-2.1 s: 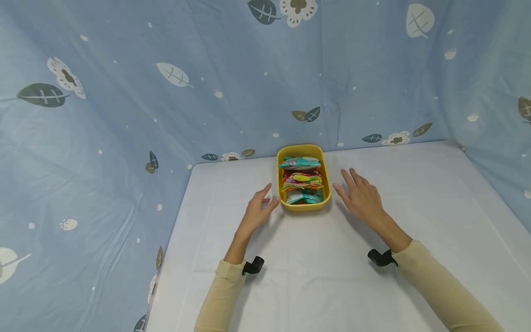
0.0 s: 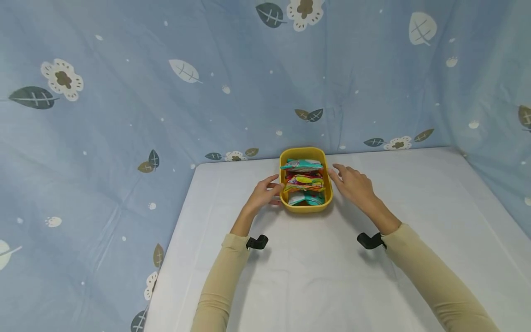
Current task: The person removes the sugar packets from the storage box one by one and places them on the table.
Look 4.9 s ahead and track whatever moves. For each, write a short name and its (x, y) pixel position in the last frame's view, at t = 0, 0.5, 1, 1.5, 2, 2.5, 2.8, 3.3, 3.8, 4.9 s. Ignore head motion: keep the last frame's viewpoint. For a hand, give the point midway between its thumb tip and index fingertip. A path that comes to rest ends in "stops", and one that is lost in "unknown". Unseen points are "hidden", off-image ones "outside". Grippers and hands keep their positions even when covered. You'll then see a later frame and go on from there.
right hand: (332, 168) (330, 166) (326, 161) (323, 159) (321, 158) (318, 156) (316, 155) (312, 152) (311, 154) (305, 164)

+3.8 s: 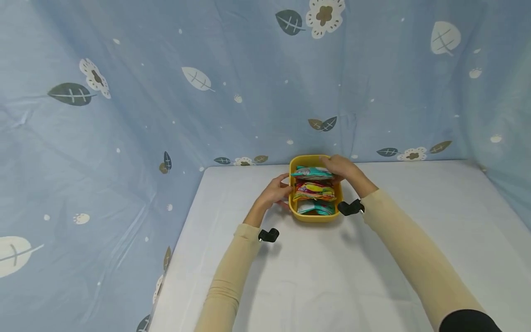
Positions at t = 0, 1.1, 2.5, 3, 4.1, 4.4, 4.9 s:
bunch of teal candy packets: (314, 172) (310, 174) (310, 174) (311, 173) (319, 170) (322, 169) (325, 168)
right hand: (324, 162) (317, 172) (315, 166) (316, 165) (327, 161) (330, 160) (332, 158)

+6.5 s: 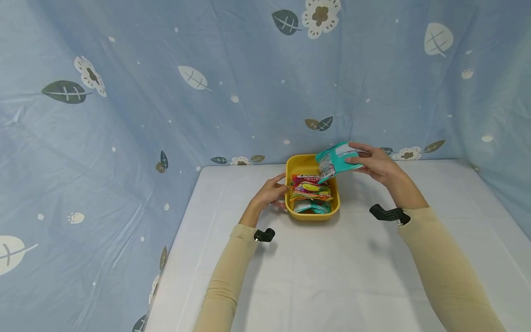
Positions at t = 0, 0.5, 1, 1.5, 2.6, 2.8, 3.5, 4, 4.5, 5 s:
bunch of teal candy packets: (339, 160) (346, 161) (354, 163) (359, 166) (357, 174) (357, 176) (357, 178) stops
right hand: (348, 151) (355, 151) (365, 153) (371, 156) (366, 165) (366, 167) (366, 169) (366, 173) (368, 177) (369, 179)

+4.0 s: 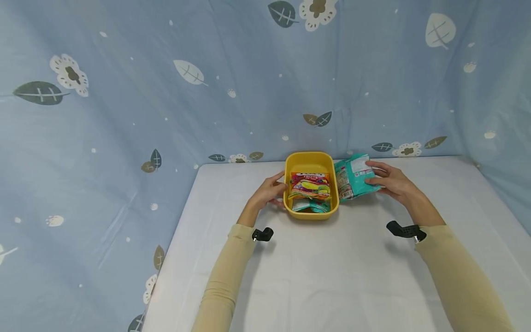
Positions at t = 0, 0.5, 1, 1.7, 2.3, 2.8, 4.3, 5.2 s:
right hand: (366, 170) (368, 174) (369, 176) (370, 179) stops

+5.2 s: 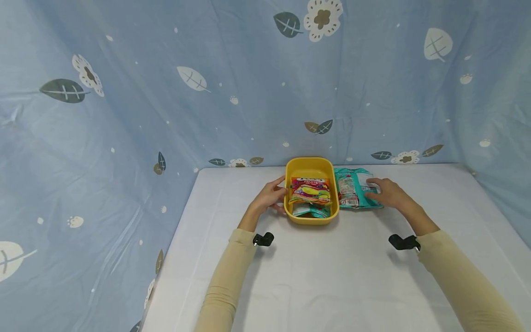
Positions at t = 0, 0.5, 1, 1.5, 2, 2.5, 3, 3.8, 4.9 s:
right hand: (368, 188) (366, 186) (359, 184) (350, 182) (342, 181) (335, 180) (326, 181) (319, 177) (319, 186)

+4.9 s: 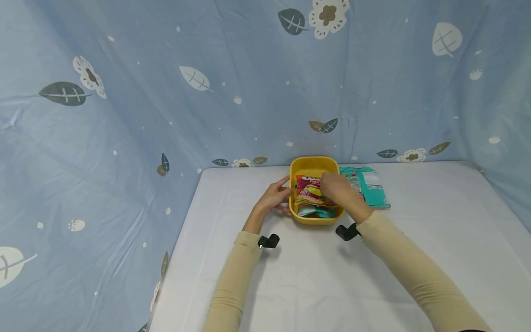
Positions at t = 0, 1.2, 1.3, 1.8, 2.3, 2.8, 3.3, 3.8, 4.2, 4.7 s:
bunch of red and yellow candy packets: (314, 190) (310, 187) (310, 187) (310, 185) (310, 185) (310, 184) (314, 183) (319, 182) stops
right hand: (324, 186) (318, 177) (318, 178) (315, 176) (314, 175) (315, 174) (316, 171) (324, 167) stops

